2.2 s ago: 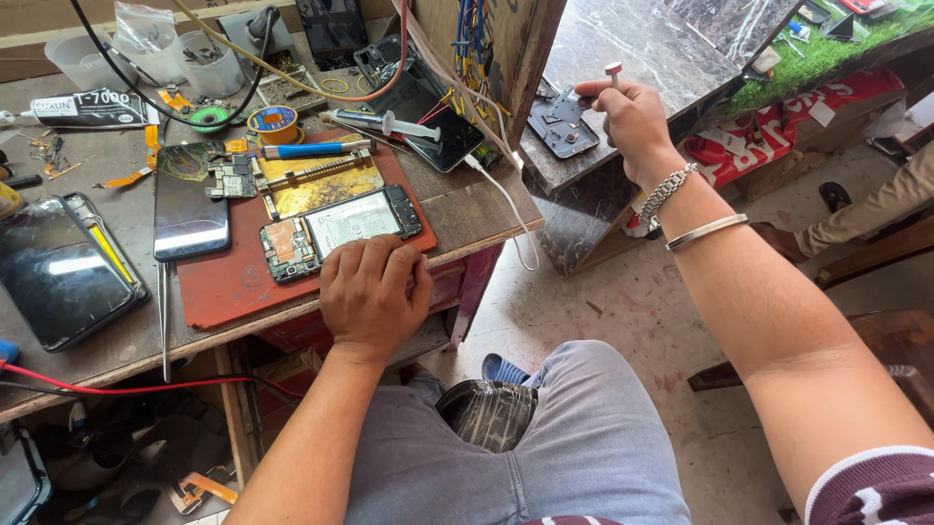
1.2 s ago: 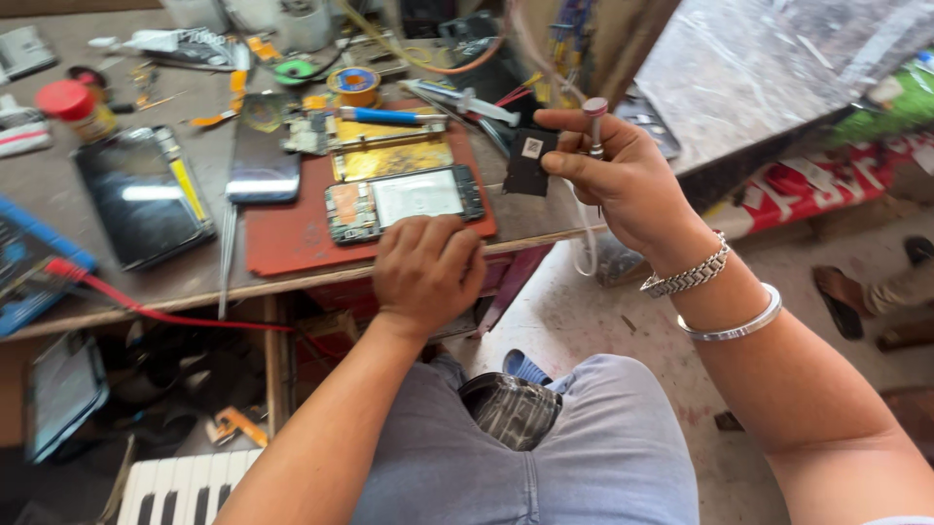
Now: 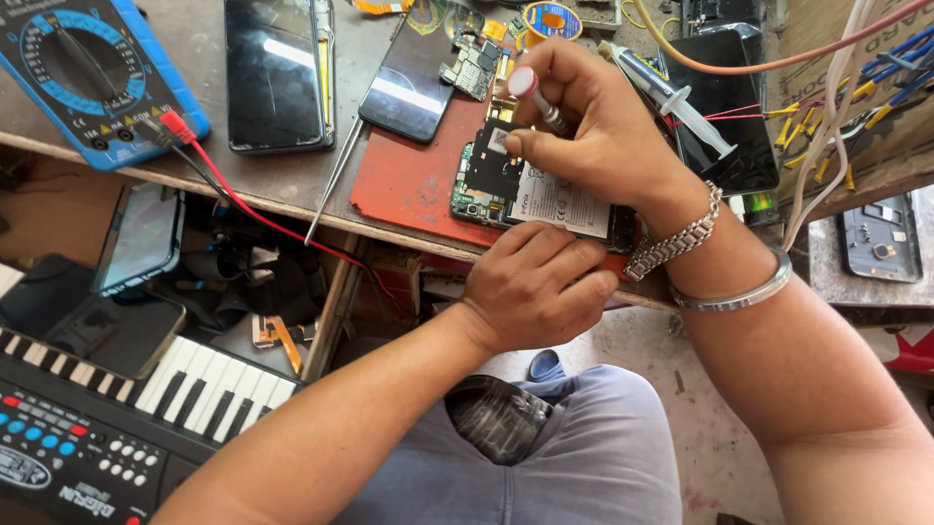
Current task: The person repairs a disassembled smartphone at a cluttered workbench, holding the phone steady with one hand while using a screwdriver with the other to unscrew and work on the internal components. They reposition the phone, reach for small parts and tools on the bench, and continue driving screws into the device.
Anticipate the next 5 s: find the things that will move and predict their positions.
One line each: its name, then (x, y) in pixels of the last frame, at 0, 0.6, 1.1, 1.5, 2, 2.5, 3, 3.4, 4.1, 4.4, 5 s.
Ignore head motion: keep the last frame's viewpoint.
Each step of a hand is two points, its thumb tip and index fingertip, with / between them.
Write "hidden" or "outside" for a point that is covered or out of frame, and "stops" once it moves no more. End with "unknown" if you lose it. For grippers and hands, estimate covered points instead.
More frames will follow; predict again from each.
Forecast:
precision screwdriver with pink cap: (544, 106) (490, 114) (534, 89) (534, 118) (528, 140) (529, 134) (530, 124) (531, 115) (529, 119) (525, 125) (533, 112)
black motherboard cover with white label: (495, 160) (495, 172) (500, 158) (491, 178) (489, 185) (482, 184) (484, 180) (486, 171) (487, 166) (485, 170) (484, 174)
left hand: (604, 284)/(602, 278) (578, 264)/(576, 258) (534, 239)/(532, 228) (454, 214)/(450, 182) (459, 223)/(459, 187) (461, 219)/(459, 183) (463, 214)/(460, 184) (463, 212)/(460, 185) (460, 211)/(454, 178) (464, 214)/(457, 182) (463, 214)/(459, 185)
right hand: (507, 149)/(509, 102) (481, 141)/(465, 109) (512, 120)/(496, 98) (508, 150)/(493, 125) (506, 175)/(500, 143) (502, 166)/(491, 132) (511, 145)/(490, 131) (511, 134)/(493, 117) (511, 132)/(503, 113) (509, 139)/(500, 119) (502, 148)/(515, 115)

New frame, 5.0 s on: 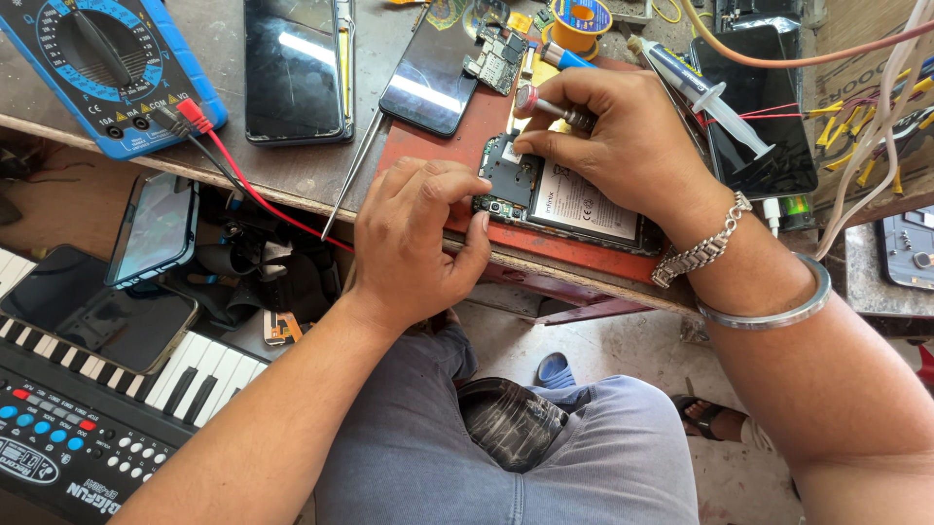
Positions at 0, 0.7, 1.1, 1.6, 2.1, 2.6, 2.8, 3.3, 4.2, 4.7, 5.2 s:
precision screwdriver with pink cap: (553, 109) (551, 111) (556, 101) (558, 111) (554, 122) (552, 124) (548, 133) (539, 137) (537, 141) (534, 140) (548, 136)
left hand: (480, 212)/(477, 182) (483, 213)/(477, 183) (486, 215)/(485, 186) (499, 223)/(497, 181) (501, 218)/(496, 180) (490, 217)/(480, 177) (487, 216)/(473, 173) (486, 215)/(476, 175) (489, 217)/(481, 182) (487, 215)/(479, 176) (495, 213)/(484, 173)
right hand: (521, 145)/(535, 112) (512, 145)/(529, 111) (528, 118)/(546, 100) (535, 116)/(528, 105) (540, 128)/(527, 118) (541, 132)/(537, 133) (535, 138)/(527, 136) (524, 142)/(511, 128) (522, 151)/(502, 135) (520, 152)/(504, 138) (525, 138)/(509, 131)

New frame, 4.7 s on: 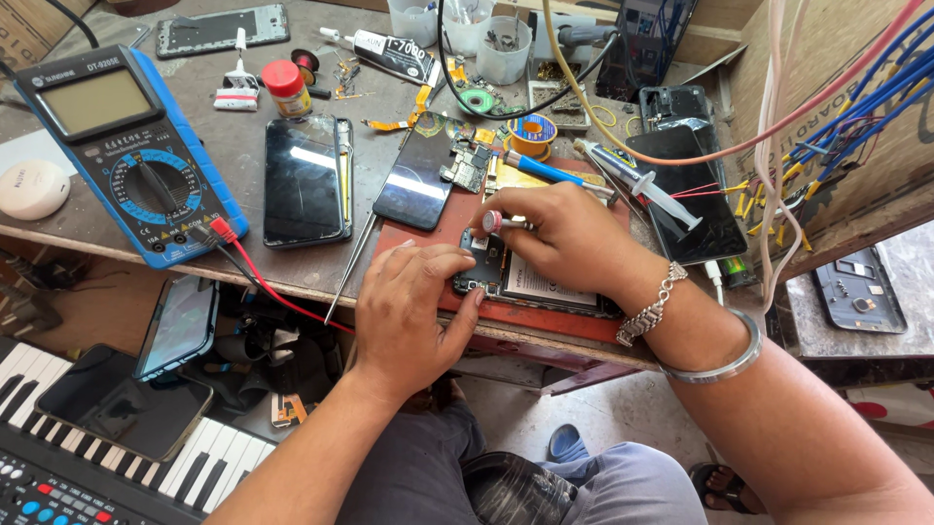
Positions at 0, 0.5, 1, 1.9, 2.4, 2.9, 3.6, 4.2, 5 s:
precision screwdriver with pink cap: (512, 223) (523, 219) (531, 206) (887, 344) (866, 199) (844, 196) (876, 205) (897, 198) (883, 248)
small black camera bracket: hidden hidden hidden hidden (803, 200) (811, 201) (821, 203) (833, 205) (815, 244)
left hand: (476, 291)/(465, 257) (483, 289)/(469, 255) (484, 282)/(472, 251) (471, 267)/(459, 243) (471, 252)/(459, 228) (477, 251)/(464, 228) (474, 253)/(461, 231) (471, 254)/(459, 234) (467, 257)/(454, 236)
right hand: (500, 234)/(486, 223) (503, 222)/(489, 217) (521, 209)/(499, 195) (832, 320)/(817, 304) (841, 203)/(853, 187) (810, 201)/(830, 185) (836, 212)/(841, 202) (856, 206)/(854, 203) (812, 260)/(825, 237)

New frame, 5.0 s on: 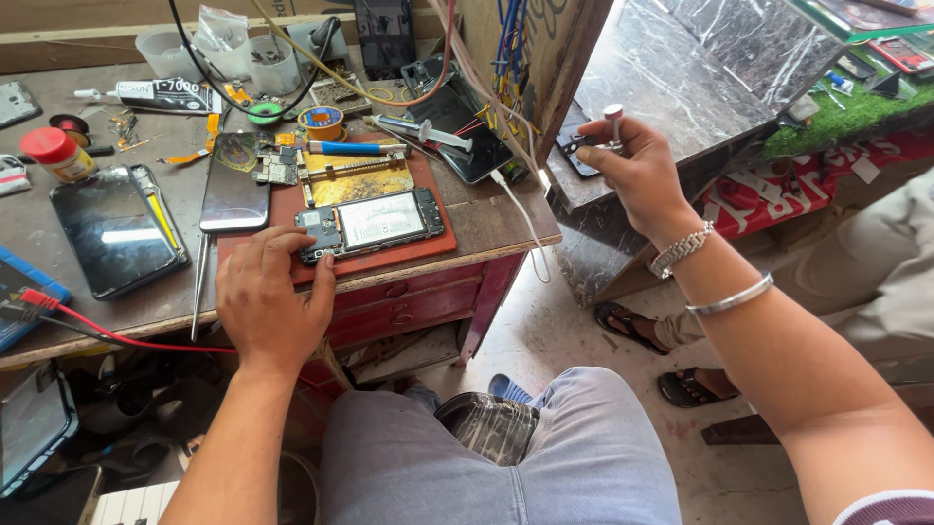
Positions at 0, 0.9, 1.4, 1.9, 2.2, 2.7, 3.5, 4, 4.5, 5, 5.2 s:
precision screwdriver with pink cap: (616, 130) (335, 162) (343, 208) (354, 216) (352, 216) (351, 223) stops
small black camera bracket: (578, 143) (328, 199) (328, 241) (348, 252) (346, 254) (350, 257) (354, 258) (353, 263) (337, 264) stops
left hand: (325, 256)/(305, 241) (336, 261)/(292, 223) (332, 274)/(290, 242) (322, 264)/(305, 237) (333, 262)/(308, 232) (342, 262)/(326, 243) (335, 262)/(325, 255) (336, 268)/(326, 261) (318, 278)/(316, 253) (311, 277)/(295, 263) (313, 279)/(300, 264)
right hand: (582, 156)/(582, 136) (333, 193)/(306, 179) (337, 237)/(310, 229) (350, 243)/(338, 232) (350, 243)/(337, 233) (348, 248)/(330, 229) (352, 256)/(334, 233) stops

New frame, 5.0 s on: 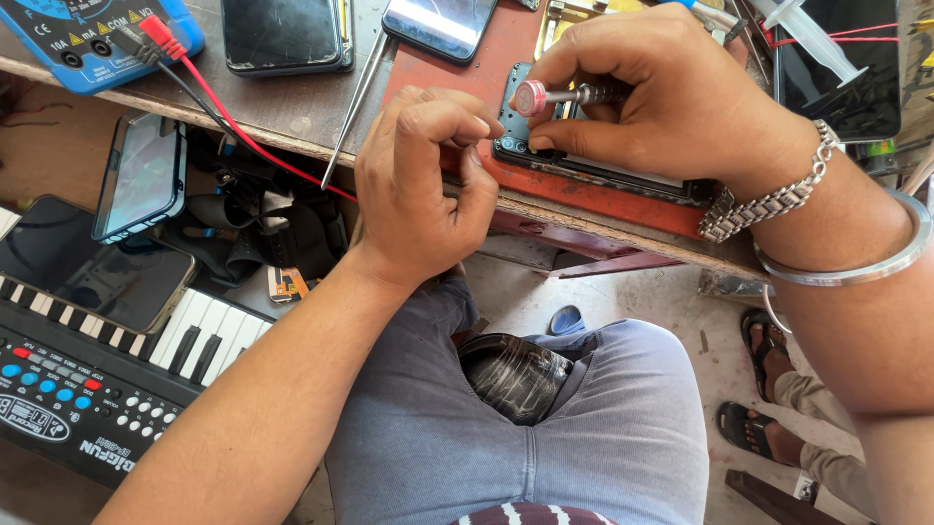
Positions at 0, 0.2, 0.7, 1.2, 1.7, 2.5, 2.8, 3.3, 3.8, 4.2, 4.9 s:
precision screwdriver with pink cap: (563, 96) (562, 97) (561, 95) (566, 94) (569, 95) (558, 113) (587, 66) (617, 37) (600, 67) (585, 79) (571, 123)
left hand: (474, 144)/(470, 122) (475, 147)/(475, 128) (472, 155)/(486, 135) (483, 156)/(496, 132) (495, 161)/(512, 149) (506, 150)/(497, 160) (506, 156)/(504, 161) (483, 149)/(493, 99) stops
right hand: (536, 141)/(539, 99) (537, 145)/(536, 100) (538, 145)/(534, 100) (537, 155)/(534, 108) (539, 155)/(538, 111) (537, 153)/(544, 120) (561, 92)/(576, 67) (613, 69)/outside (575, 111)/(617, 6) (565, 122)/(602, 20) (561, 147)/(561, 92)

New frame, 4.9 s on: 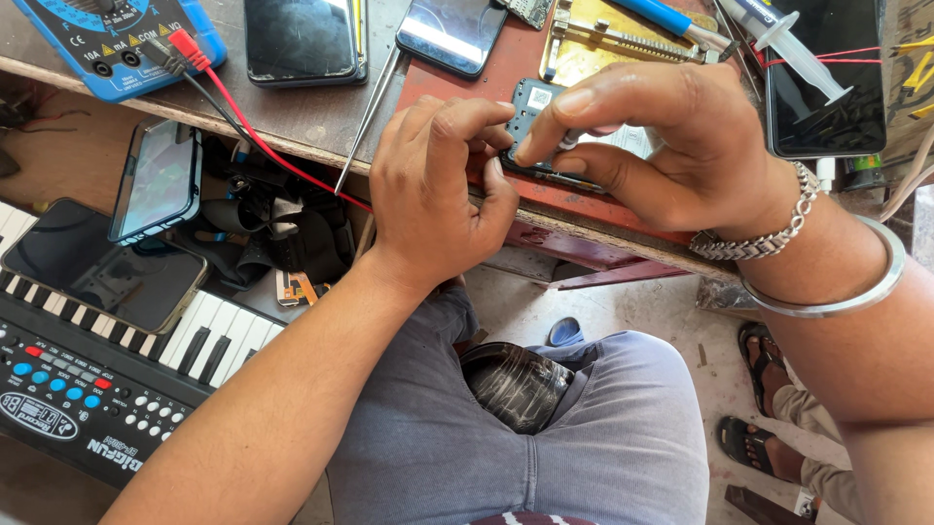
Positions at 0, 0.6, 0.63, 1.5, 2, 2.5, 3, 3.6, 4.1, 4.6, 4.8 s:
precision screwdriver with pink cap: (574, 136) (567, 118) (567, 118) (566, 68) (567, 54) (582, 57) (580, 57) (584, 47) (587, 29) outside outside
left hand: (487, 158)/(498, 106) (486, 158)/(490, 101) (486, 159)/(490, 100) (497, 155)/(488, 97) (498, 159)/(489, 96) (494, 162)/(485, 102) (493, 164)/(505, 123) (524, 189)/(539, 164) (526, 179)/(533, 157) (528, 171)/(537, 138) (534, 170)/(539, 138)
right hand: (563, 158)/(564, 106) (559, 150)/(580, 82) (559, 149)/(580, 81) (568, 103)/outside (569, 80)/outside (580, 68)/outside (574, 76)/outside (581, 53)/(589, 17) (566, 43)/outside (588, 6)/outside (623, 47)/outside

